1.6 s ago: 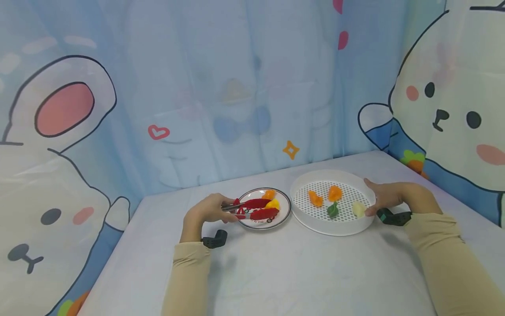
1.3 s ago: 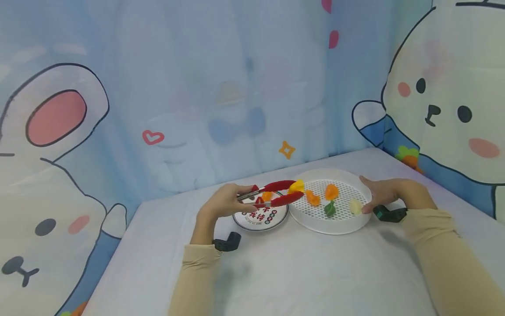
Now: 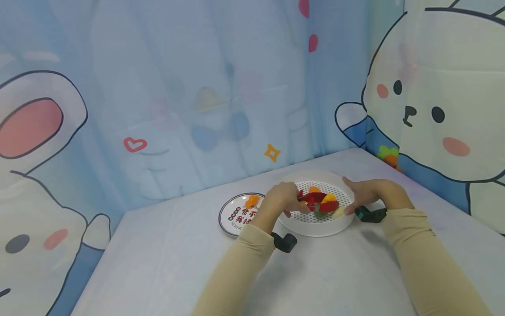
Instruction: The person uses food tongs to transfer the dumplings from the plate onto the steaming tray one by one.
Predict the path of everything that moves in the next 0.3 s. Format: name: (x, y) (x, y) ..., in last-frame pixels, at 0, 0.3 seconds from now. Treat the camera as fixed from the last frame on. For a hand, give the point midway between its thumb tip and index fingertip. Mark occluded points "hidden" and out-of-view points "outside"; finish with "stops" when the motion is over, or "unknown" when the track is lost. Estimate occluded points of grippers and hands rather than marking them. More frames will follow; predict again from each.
orange dumpling: (314, 190) (291, 186)
left hand: (315, 207) (310, 197)

